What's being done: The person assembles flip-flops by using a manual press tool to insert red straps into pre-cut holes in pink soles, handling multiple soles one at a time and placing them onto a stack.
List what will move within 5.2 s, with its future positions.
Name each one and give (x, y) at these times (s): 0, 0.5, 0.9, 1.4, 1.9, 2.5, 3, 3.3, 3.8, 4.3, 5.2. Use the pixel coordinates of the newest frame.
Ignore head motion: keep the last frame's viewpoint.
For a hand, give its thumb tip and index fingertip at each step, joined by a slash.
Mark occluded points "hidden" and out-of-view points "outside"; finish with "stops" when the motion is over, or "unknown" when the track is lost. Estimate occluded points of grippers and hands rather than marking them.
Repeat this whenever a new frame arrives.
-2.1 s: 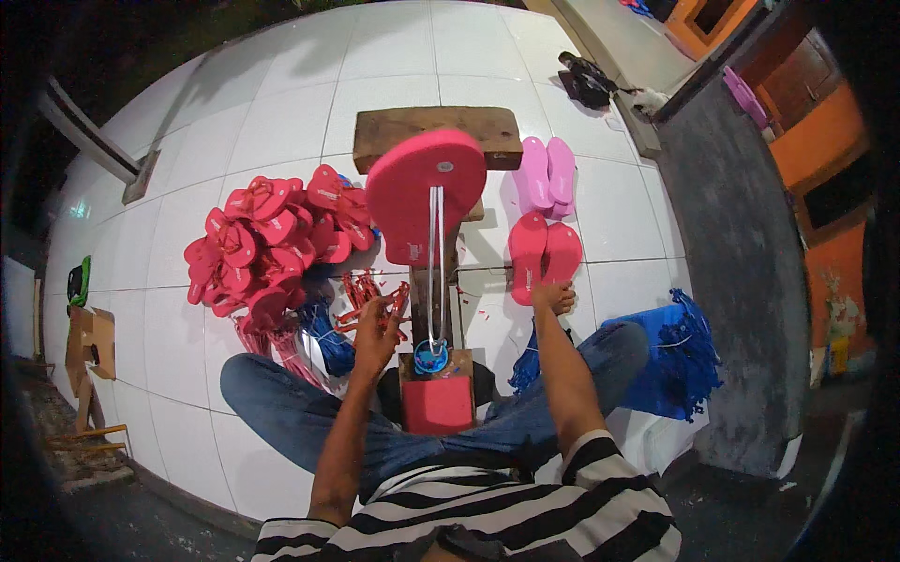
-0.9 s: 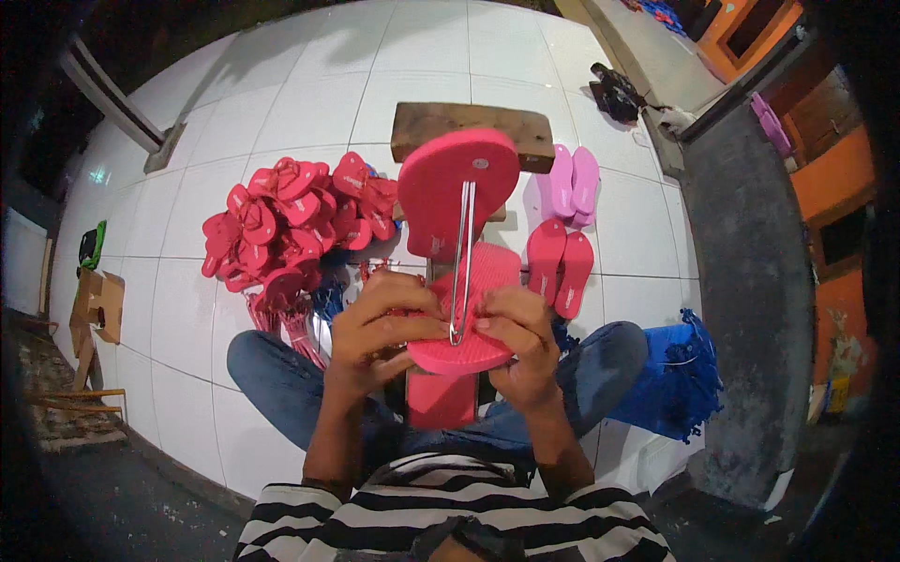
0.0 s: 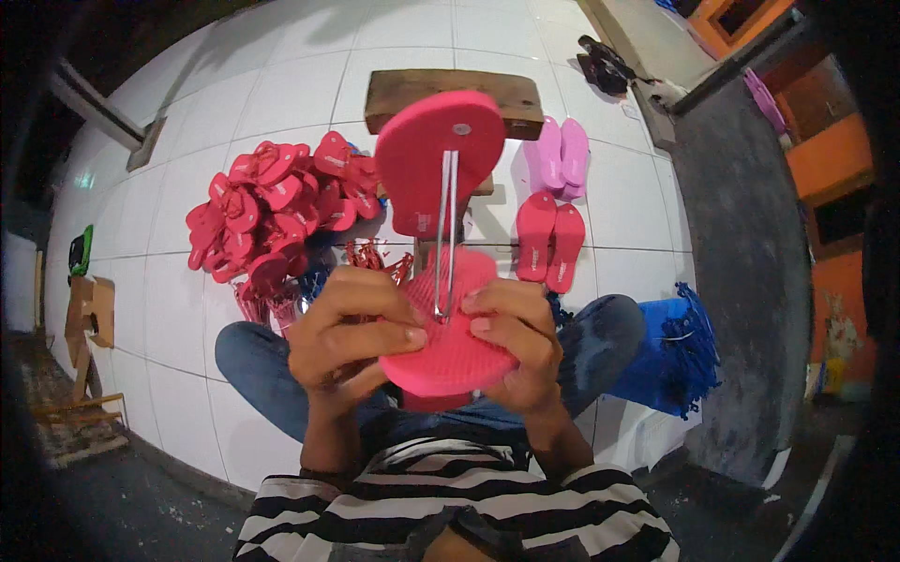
pink flip-flop sole: (450, 326) (559, 301) (496, 284) (452, 149) (471, 167) (474, 181) (454, 173) stops
red flip-flop strap: hidden hidden hidden hidden hidden hidden hidden hidden hidden (365, 271) (446, 382)
left hand: (425, 361)/(413, 331) (441, 318)/(403, 249) (431, 240)/(334, 116) (390, 77)/(396, 35) (388, 83)/(429, 80) (382, 134)/(370, 80) (409, 265)/(396, 239) (393, 289)/(383, 278) (398, 301)/(384, 279) (375, 271)/(367, 267) (440, 350)/(439, 324)
right hand: (445, 358)/(480, 323) (447, 321)/(483, 243) (528, 255)/(536, 191) (515, 117)/(513, 78) (514, 111)/(499, 88) (521, 113)/(500, 91) (441, 224)/(459, 192) (483, 254)/(487, 249) (466, 260)/(469, 259) (466, 274)/(465, 270) (444, 323)/(449, 327)

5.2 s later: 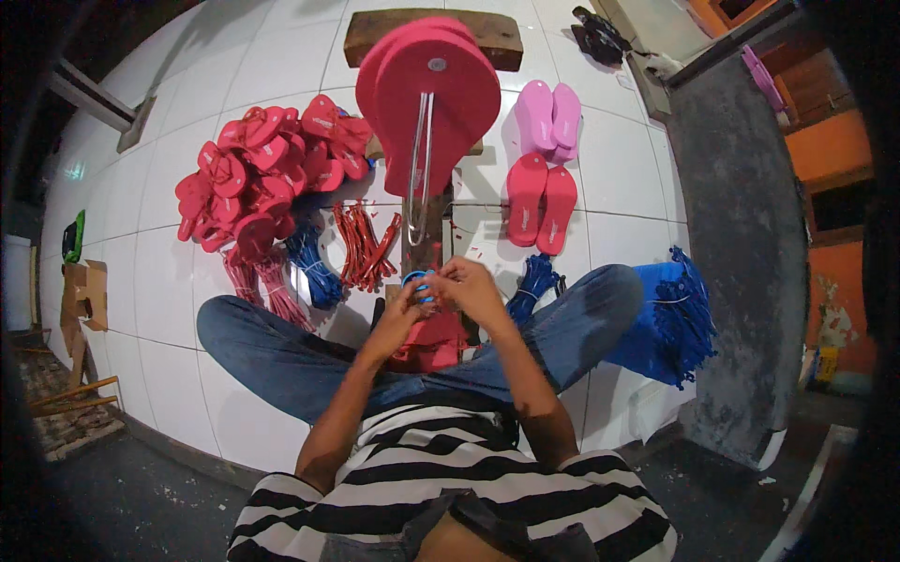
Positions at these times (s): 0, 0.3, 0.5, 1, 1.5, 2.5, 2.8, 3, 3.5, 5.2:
red flip-flop strap: (433, 337) (418, 344) (418, 344) (418, 344) (418, 344) (418, 344) (418, 344) (418, 344) (418, 344) (461, 263)
left hand: (429, 307)/(428, 281) (370, 283)/(373, 276) (387, 283)/(386, 279) (396, 290)/(388, 282) (396, 287)/(393, 280) (388, 288)/(384, 278) (400, 291)/(384, 280) (403, 299)/(389, 283) (398, 285)/(387, 280) (459, 298)/(464, 288)
right hand: (432, 278)/(438, 283) (421, 296)/(428, 280) (425, 312)/(427, 285) (425, 302)/(427, 271) (506, 302)/(466, 225) (448, 259)/(447, 238) (424, 311)/(424, 285) (422, 318)/(419, 288) (443, 273)/(433, 243) (490, 202)/(478, 189)

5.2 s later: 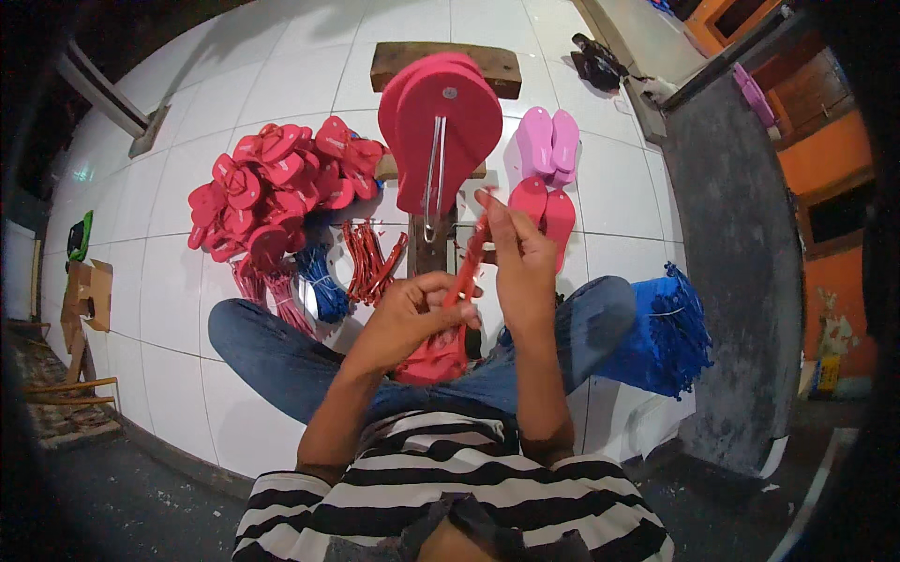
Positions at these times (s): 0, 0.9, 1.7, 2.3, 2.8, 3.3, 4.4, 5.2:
pink flip-flop sole: (444, 131) (444, 131) (444, 131) (444, 131) (444, 131) (444, 131) (444, 131) (463, 137)
red flip-flop strap: hidden hidden (429, 340) (446, 323) (391, 260) (407, 239) (452, 261) (447, 222)
red flip-flop strap: (465, 271) (401, 254) (425, 332) hidden hidden (438, 357) stops
left hand: (464, 303)/(468, 294) (391, 237)/(403, 236) (425, 353)/(426, 344) (451, 331)/(460, 316) (404, 268)/(422, 259) (387, 241)/(418, 231) (458, 301)/(460, 273) (426, 135)/(429, 98)
right hand: (492, 216)/(481, 206) (446, 292)/(434, 301) (453, 345)/(456, 345) (470, 306)/(463, 281) (420, 314)/(425, 296) (442, 273)/(433, 264) (457, 223)/(443, 209) (463, 241)/(456, 207)

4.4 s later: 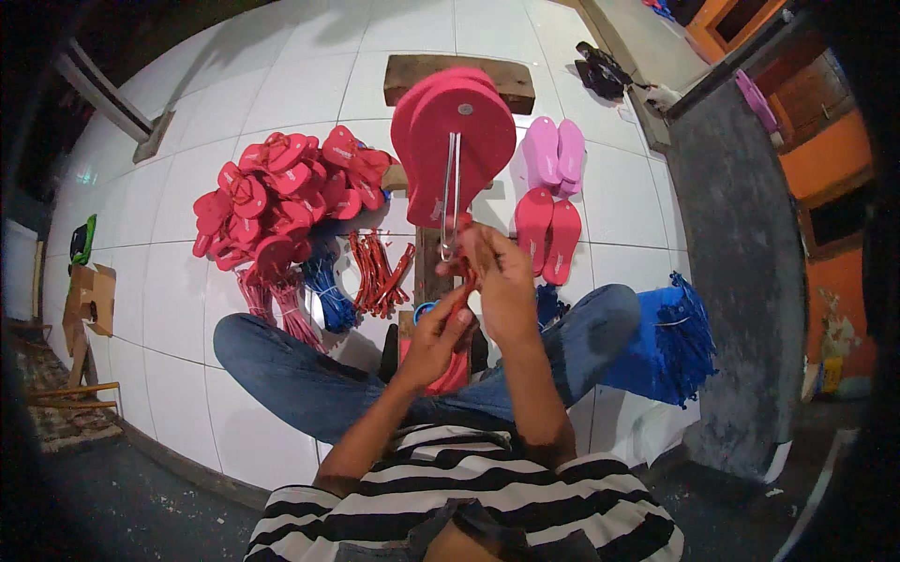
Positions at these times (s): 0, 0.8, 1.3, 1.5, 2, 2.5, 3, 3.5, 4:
pink flip-flop sole: (458, 145) (476, 150) (461, 190) (457, 280) (437, 267) (513, 308) (469, 293) (479, 137) (466, 152)
red flip-flop strap: (463, 274) (462, 238) hidden hidden hidden hidden hidden hidden (459, 246)
left hand: (468, 313)/(470, 285) (441, 148)/(446, 111) (442, 193)/(437, 167) (438, 287)/(430, 259) (429, 272)/(415, 250) (410, 298)/(407, 266) (427, 301)/(421, 272) (441, 126)/(400, 124) (460, 295)/(457, 287)
right hand: (470, 237)/(455, 222) (478, 256)/(472, 222) (467, 198)/(474, 171) (463, 295)/(470, 264) (437, 313)/(436, 316) (502, 294)/(501, 266) (466, 290)/(476, 255) (470, 176)/(549, 133) (457, 276)/(466, 267)

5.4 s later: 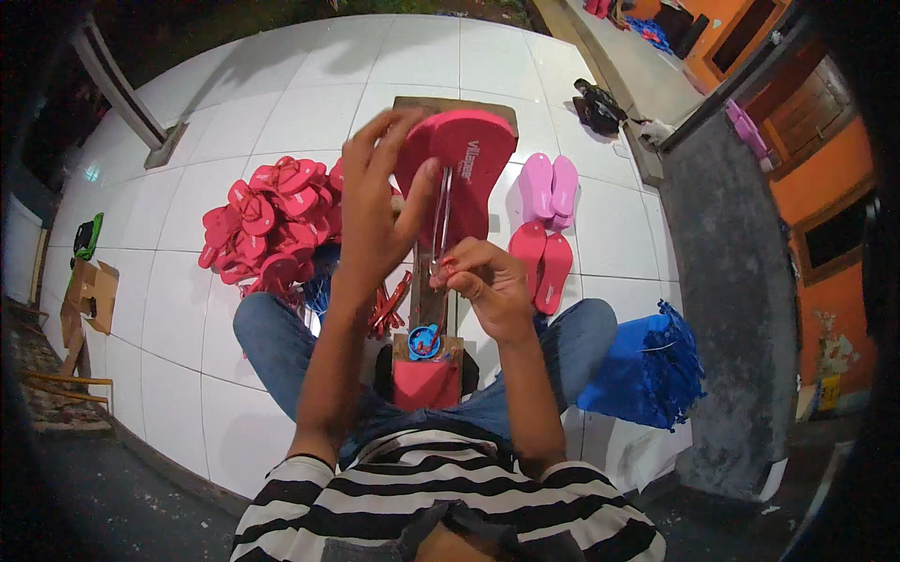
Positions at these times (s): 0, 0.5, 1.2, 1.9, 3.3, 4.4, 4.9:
pink flip-flop sole: (464, 169) (464, 208) (460, 255) (473, 345) (420, 306) (427, 174) (427, 174)
red flip-flop strap: (449, 267) (459, 287) (409, 395) (444, 274) hidden (396, 246) (421, 282)
left hand: (430, 164)/(423, 132) (443, 210)/(440, 172) (451, 239)/(457, 232) (461, 307)/(448, 289) (429, 341)/(400, 304) (377, 196)/(365, 173) (443, 332)/(458, 314)
right hand: (452, 284)/(450, 277) (443, 264)/(440, 261) (459, 266)/(462, 230) (446, 327)/(452, 296) (453, 307)/(460, 281) (432, 246)/(454, 242) (480, 338)/(474, 342)

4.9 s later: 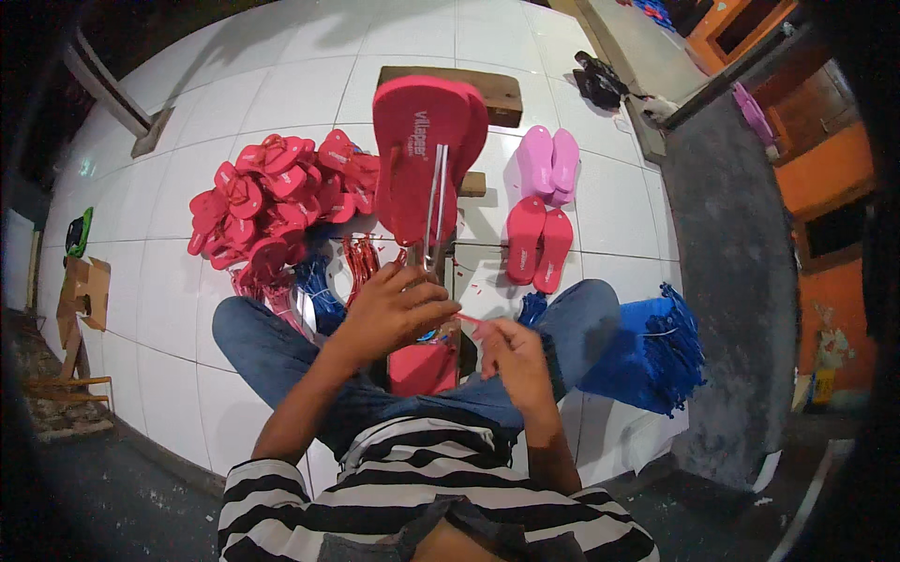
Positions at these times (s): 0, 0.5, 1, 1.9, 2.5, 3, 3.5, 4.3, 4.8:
pink flip-flop sole: (419, 152) (419, 152) (426, 155) (384, 292) (429, 376) (425, 373) (439, 324) (473, 260) (473, 260)
red flip-flop strap: (415, 267) (394, 217) (441, 224) hidden hidden hidden (442, 330) (477, 263) (477, 263)
red flip-flop strap: hidden hidden (446, 385) hidden hidden hidden hidden (445, 357) (454, 339)
left hand: (440, 320)/(455, 301) (413, 237)/(388, 204) (430, 144)/(406, 115) (382, 288)/(357, 270) (428, 389)/(410, 369) (431, 392)/(417, 383) (428, 274)/(418, 261) (459, 357)/(451, 346) (456, 353)/(455, 341)
right hand: (479, 325)/(472, 328) (491, 241)/(465, 243) (454, 230)/(440, 248) (432, 286)/(416, 262) (446, 369)/(439, 338) (445, 374)/(440, 338) (467, 316)/(451, 311) (521, 265)/(527, 263) (506, 266)/(500, 263)

